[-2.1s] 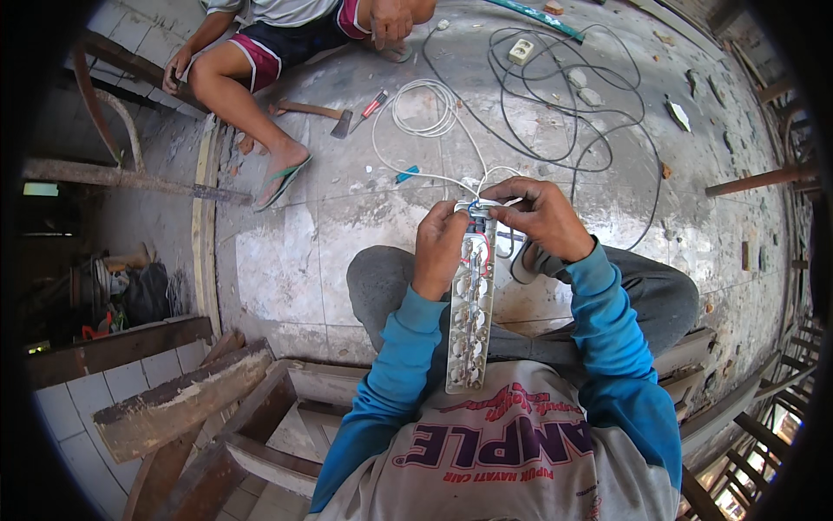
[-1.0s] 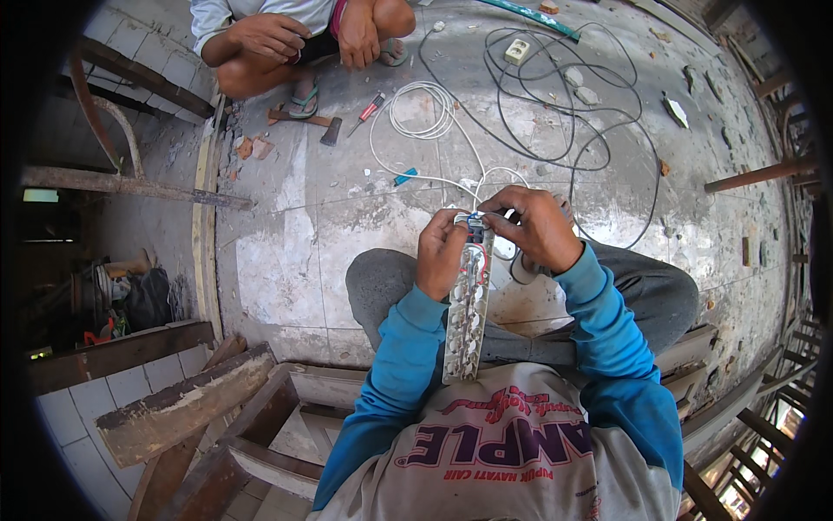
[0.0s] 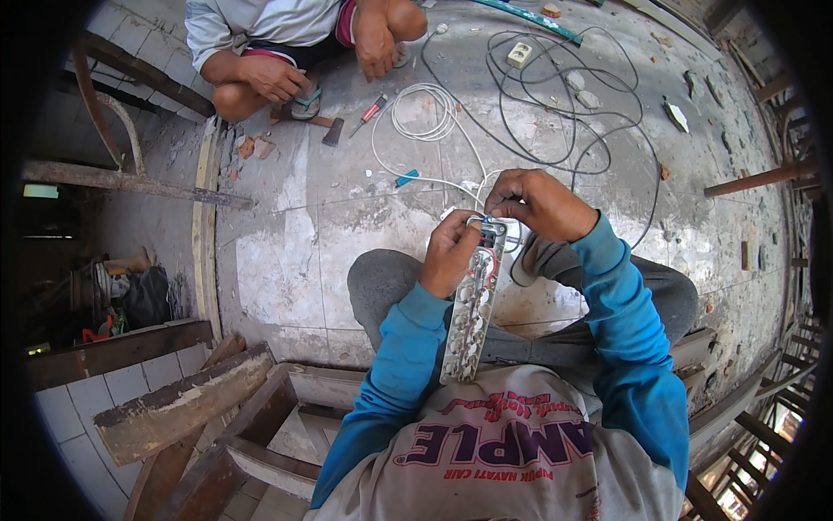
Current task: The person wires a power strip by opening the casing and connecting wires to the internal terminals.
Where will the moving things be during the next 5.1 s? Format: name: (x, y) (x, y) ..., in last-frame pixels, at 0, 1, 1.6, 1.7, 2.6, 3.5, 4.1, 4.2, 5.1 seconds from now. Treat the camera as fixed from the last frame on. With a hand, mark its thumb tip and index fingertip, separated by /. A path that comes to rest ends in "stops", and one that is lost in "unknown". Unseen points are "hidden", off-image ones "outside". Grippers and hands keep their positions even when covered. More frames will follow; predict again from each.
white power strip body with cord: (472, 302) (467, 305) (466, 304) (466, 304) (442, 293) (483, 294) (481, 293) (480, 293) (455, 294)
left hand: (478, 222)/(484, 220) (466, 229)/(472, 222) (460, 226)/(465, 221) (460, 228)/(465, 221) (403, 218)/(410, 210) (455, 222)/(461, 202) (455, 221)/(456, 207) (449, 222)/(450, 207) (404, 229)/(404, 216)
right hand: (498, 214)/(494, 209) (486, 220)/(479, 207) (484, 239)/(486, 221) (483, 238)/(484, 222) (485, 224)/(481, 226) (475, 198)/(467, 200) (457, 197)/(448, 198) (454, 194)/(443, 189) (478, 279)/(491, 252)

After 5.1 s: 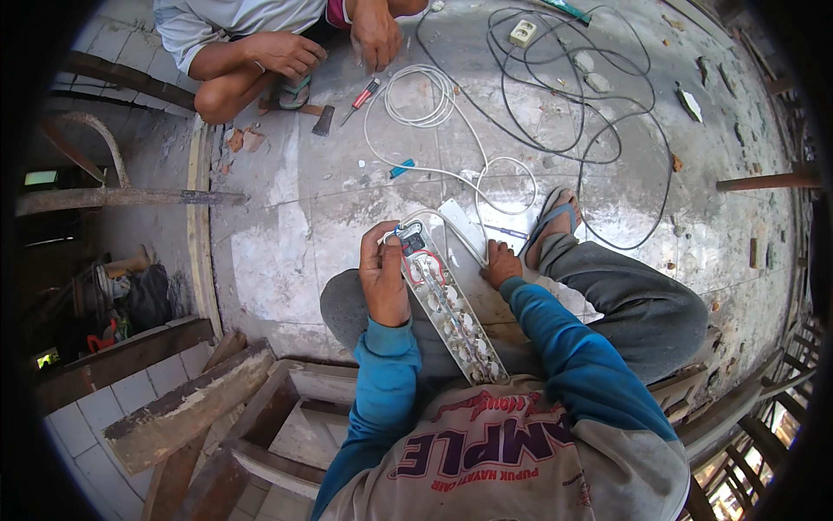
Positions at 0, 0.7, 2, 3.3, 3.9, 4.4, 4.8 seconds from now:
white power strip body with cord: (450, 307) (447, 303) (470, 311) (471, 306) stops
white power strip back cover: (469, 234) (502, 265) (526, 275) (521, 263) hidden hidden hidden
left hand: (393, 238)/(394, 222) (378, 237)/(378, 222) (437, 242)/(440, 226) (433, 234)/(436, 223) (444, 232)/(444, 220) (444, 236)/(447, 223) (447, 241)/(451, 225)
right hand: (478, 272)/(492, 244) (528, 293)/(522, 283) (533, 350)/(534, 299) (520, 329)/(524, 288) (500, 287)/(520, 263) (467, 206)/(462, 197) (460, 216)/(460, 214)

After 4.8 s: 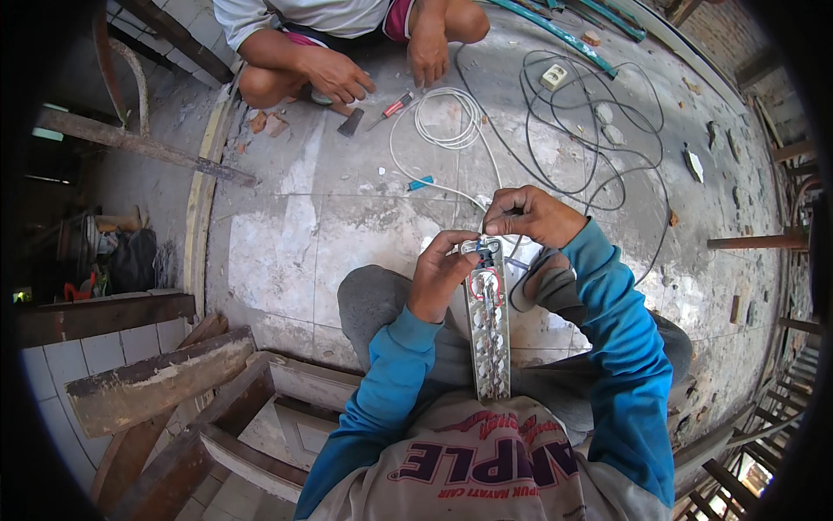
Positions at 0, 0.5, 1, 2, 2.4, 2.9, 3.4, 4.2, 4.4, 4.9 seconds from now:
right hand: (488, 233)/(486, 232) (488, 237)/(486, 231) (489, 237)/(483, 231) (493, 234)/(494, 217) (488, 242)/(491, 221) (478, 239)/(479, 221) (470, 246)/(470, 232) (467, 229)/(466, 195) (486, 227)/(491, 205) (496, 247)/(496, 237)

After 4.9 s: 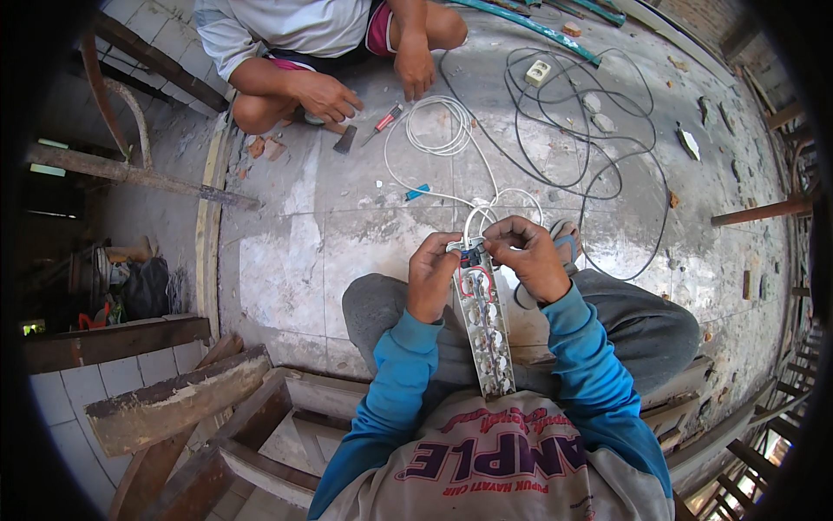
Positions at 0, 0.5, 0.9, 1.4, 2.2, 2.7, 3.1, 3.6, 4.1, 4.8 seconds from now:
white power strip body with cord: (484, 319) (486, 324) (486, 323) (486, 321) (459, 322) (468, 311) (488, 297) (486, 303) (487, 305) (487, 314)
white power strip back cover: hidden hidden hidden hidden (482, 266) (522, 277) (539, 269) (506, 296) (505, 297) (501, 302)
left hand: (456, 253)/(463, 238) (461, 256)/(466, 241) (464, 254)/(469, 240) (461, 251)/(466, 238) (412, 265)/(424, 245) (415, 245)/(451, 237) (428, 224)/(474, 223) (449, 229)/(493, 222) (454, 232)/(493, 224) (494, 251)/(488, 236)
right hand: (487, 245)/(487, 236) (484, 259)/(491, 241) (490, 259)/(488, 249) (483, 277)/(490, 247) (474, 291)/(497, 273) (507, 281)/(537, 265) (529, 287)/(558, 246) (502, 320)/(527, 269) (502, 323)/(526, 273) (499, 328)/(520, 278)

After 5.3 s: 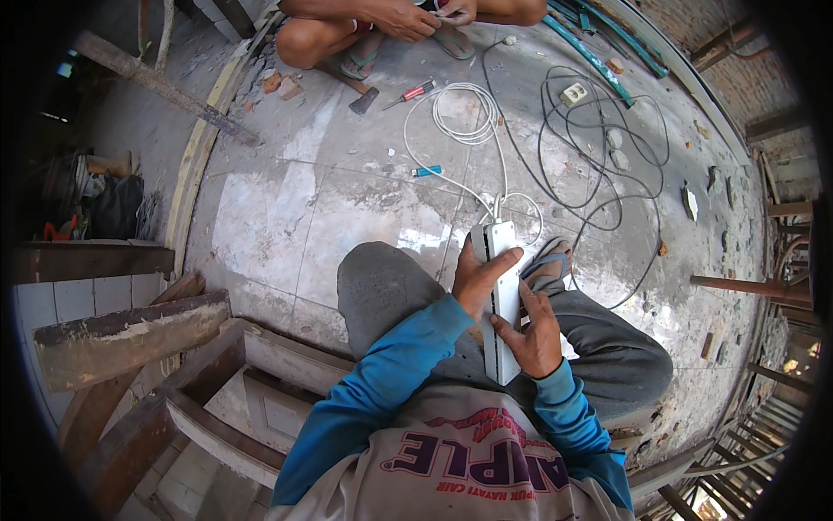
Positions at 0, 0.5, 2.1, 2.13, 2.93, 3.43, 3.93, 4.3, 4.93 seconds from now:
white power strip body with cord: (485, 315) (486, 314) (498, 305) (498, 306) (505, 306) (502, 306) (494, 291) (453, 264) (479, 286)
white power strip back cover: (505, 302) (504, 302) (516, 310) (516, 311) (518, 309) (508, 305) (499, 291) (454, 261) (483, 286)
blue tester screwdriver: hidden hidden hidden hidden hidden hidden hidden (495, 260) (544, 231)
left hand: (517, 252)/(502, 231) (507, 247)/(501, 233) (527, 292)/(500, 231) (528, 292)/(501, 231) (522, 283)/(504, 227) (505, 271)/(508, 238) (515, 272)/(512, 248) (463, 230)/(468, 215) (497, 267)/(493, 239)
right hand: (497, 322)/(524, 282) (495, 322)/(525, 279) (503, 272)/(530, 240) (504, 272)/(530, 241) (501, 262)/(529, 234) (510, 236)/(521, 227) (518, 210)/(508, 219) (507, 261)/(511, 261) (560, 241)/(563, 243)

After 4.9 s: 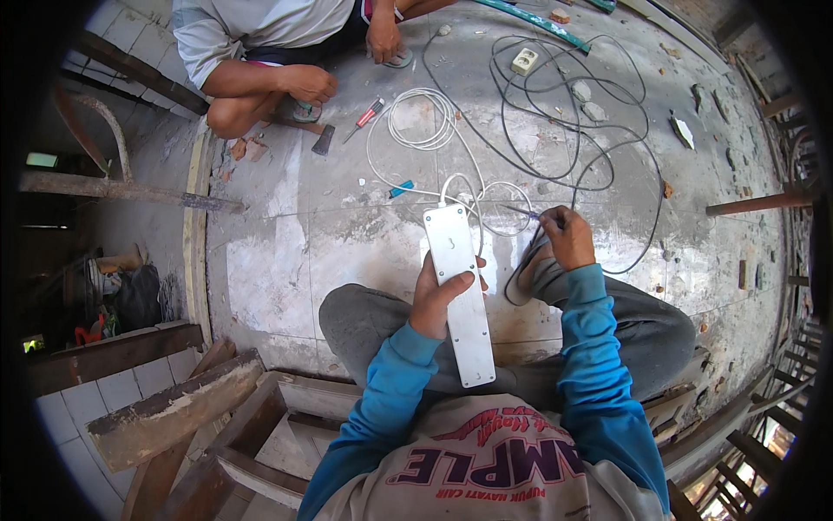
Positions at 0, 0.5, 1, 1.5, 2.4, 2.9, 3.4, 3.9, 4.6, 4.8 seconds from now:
white power strip body with cord: (457, 298) (472, 310) stops
white power strip back cover: (461, 297) (476, 309) stops
blue tester screwdriver: (531, 214) (544, 247) (544, 247) (527, 239) (525, 232) (520, 233) (509, 233) (523, 234) stops
left hand: (468, 276)/(461, 247) (486, 291)/(479, 257) (488, 291)/(480, 258) (495, 292)/(486, 261) stops
right hand: (542, 223)/(548, 223) (563, 262)/(566, 245) (555, 262)/(559, 245) (547, 251)/(552, 231) (526, 238)/(544, 225) (534, 236)/(535, 219) (541, 239)/(538, 222) (538, 238)/(532, 217) (542, 233)/(543, 223) (539, 233)/(534, 216)

